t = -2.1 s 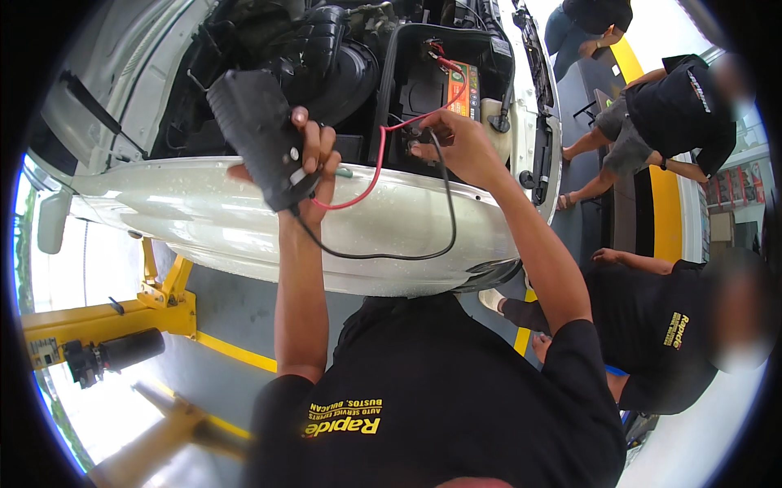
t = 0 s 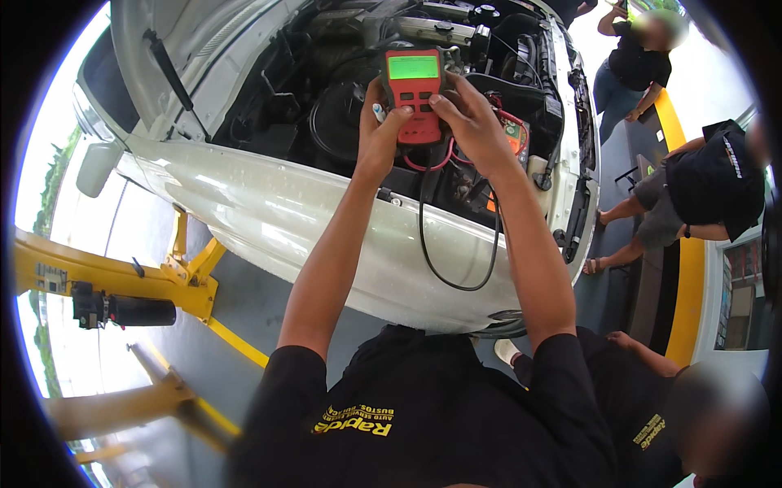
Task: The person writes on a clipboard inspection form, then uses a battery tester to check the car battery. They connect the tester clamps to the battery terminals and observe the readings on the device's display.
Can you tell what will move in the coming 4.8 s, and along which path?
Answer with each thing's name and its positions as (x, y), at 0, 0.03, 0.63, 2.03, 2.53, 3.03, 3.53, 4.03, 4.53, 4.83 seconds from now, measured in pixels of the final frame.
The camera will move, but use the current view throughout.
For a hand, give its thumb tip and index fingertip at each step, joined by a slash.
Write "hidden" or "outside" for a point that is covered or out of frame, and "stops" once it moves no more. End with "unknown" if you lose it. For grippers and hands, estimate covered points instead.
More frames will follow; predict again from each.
white and blue pen: (379, 112) (380, 113) (389, 117) (390, 117) (391, 113) (387, 113) (388, 115) (392, 121) stops
right hand: (432, 97)/(433, 77) (432, 98)/(434, 77) (436, 108)/(439, 83) (443, 106)/(444, 87) (518, 185)/(516, 181) (504, 194)/(504, 192) (503, 195)/(504, 195) stops

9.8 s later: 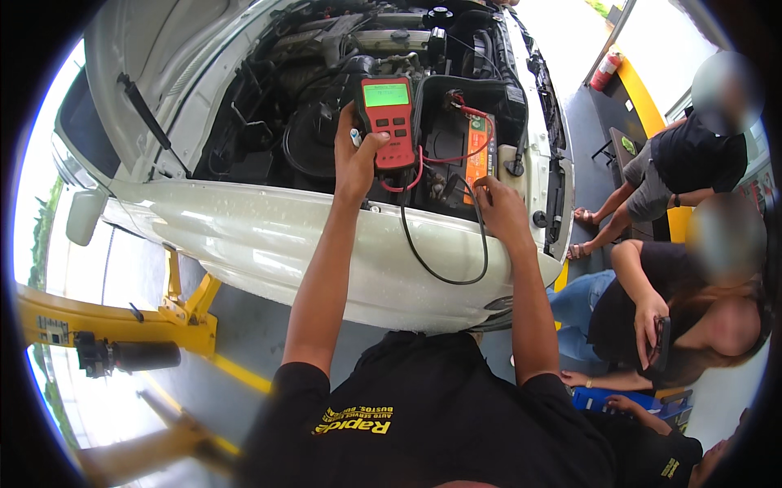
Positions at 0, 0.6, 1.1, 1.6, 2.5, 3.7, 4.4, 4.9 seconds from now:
white and blue pen: (356, 137) (356, 137) (359, 137) (356, 136) (360, 137) (370, 144) stops
left hand: (384, 135)/(371, 103) (383, 135)/(370, 102) (386, 135)/(373, 103) (383, 135)/(371, 104) (387, 137)/(374, 104) (397, 145)/(381, 103) unknown
right hand: (480, 190)/(481, 190) (480, 191)/(481, 188) (449, 198)/(450, 168) (439, 192)/(455, 178) stops

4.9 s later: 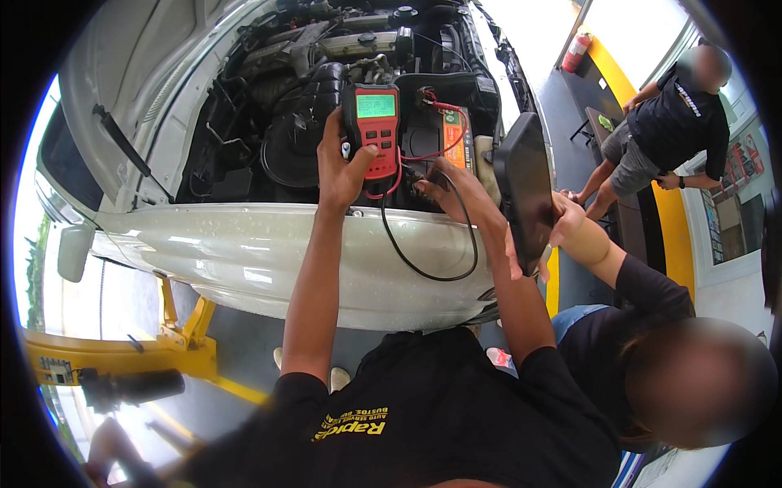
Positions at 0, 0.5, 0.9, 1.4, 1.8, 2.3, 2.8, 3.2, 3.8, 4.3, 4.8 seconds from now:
red and black battery tester: (375, 132) (361, 128) (338, 119) (257, 114) (225, 141) (591, 121) (601, 80) (574, 56) (522, 13) (522, 9) (504, 4)
black tester clamp with cable: (429, 179) (479, 142) (441, 99) (434, 91) (591, 133) (620, 139) (597, 99) (577, 69) (523, 11) outside outside
red tester clamp with cable: (434, 101) (434, 101) (432, 98) (436, 113) (590, 114) (621, 119) (598, 88) (578, 58) (524, 3) outside outside
white and blue pen: (346, 150) (331, 151) (308, 148) (320, 168) (341, 203) (614, 148) (623, 88) (587, 59) (525, 14) (533, 11) (517, 6)
left hand: (373, 147)/(355, 108) (357, 145)/(337, 109) (337, 138)/(319, 109) (246, 136)/(242, 128) (316, 245)/(232, 228) (612, 160)/(581, 105) (623, 95)/(591, 69) (591, 63)/(563, 48) (530, 14)/(511, 10) (531, 10)/(517, 8) (514, 5)/(503, 4)
right hand: (422, 183)/(434, 177) (463, 133)/(468, 137) (433, 104)/(451, 122) (418, 104)/(427, 116) (588, 121)/(564, 115) (608, 138)/(601, 117) (595, 101)/(590, 97) (576, 68)/(570, 66) (522, 11)/(518, 11) outside/(486, 3) outside

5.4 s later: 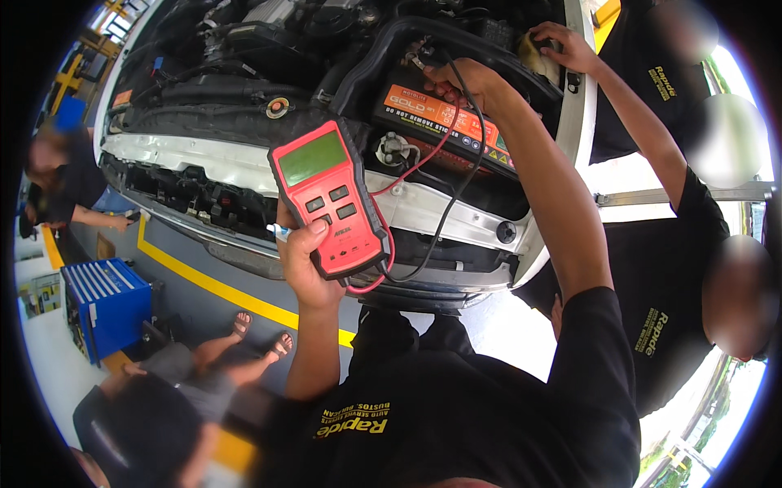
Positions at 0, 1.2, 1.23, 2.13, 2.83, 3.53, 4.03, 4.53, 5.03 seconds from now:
red and black battery tester: (329, 200) (418, 205) (417, 206) (420, 199) (428, 187) (444, 191) (434, 179) (428, 164) (415, 174)
black tester clamp with cable: (440, 57) (539, 93) (538, 91) (554, 86) (526, 95) (539, 109) stops
white and blue pen: (279, 231) (373, 244) (372, 244) (374, 236) (385, 219) (405, 221) (396, 205) (393, 175) (378, 188)
left hand: (312, 229)/(308, 179) (413, 231)/(394, 189) (415, 231)/(396, 189) (410, 226)/(395, 177) (430, 209)/(409, 169) (447, 214)/(422, 165) (434, 198)/(416, 155) (420, 178)/(414, 151) (406, 184)/(408, 150)
right hand: (422, 73)/(428, 85) (527, 98)/(527, 81) (526, 100)/(525, 83) (533, 83)/(547, 89) (504, 89)/(522, 85) (577, 194)/(575, 195) (534, 284)/(534, 285) (513, 214)/(514, 210) (478, 209)/(483, 209)

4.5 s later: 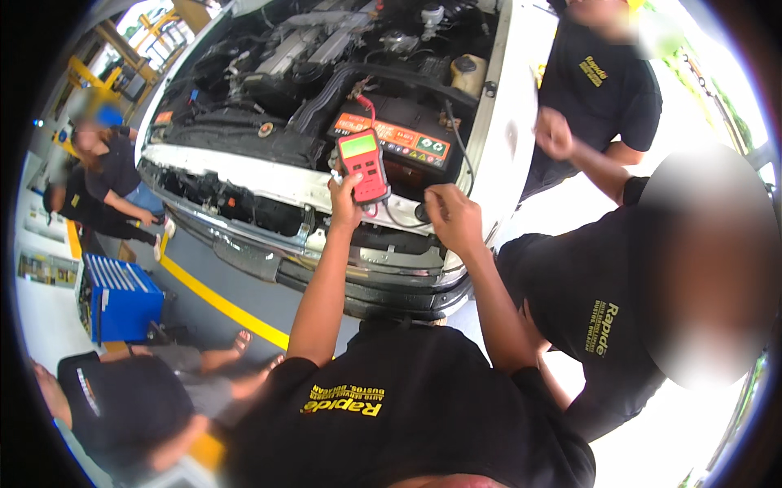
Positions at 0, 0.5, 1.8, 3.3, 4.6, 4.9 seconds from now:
right hand: (428, 198)/(430, 195) (408, 203)/(415, 205) (408, 197)/(418, 193) stops

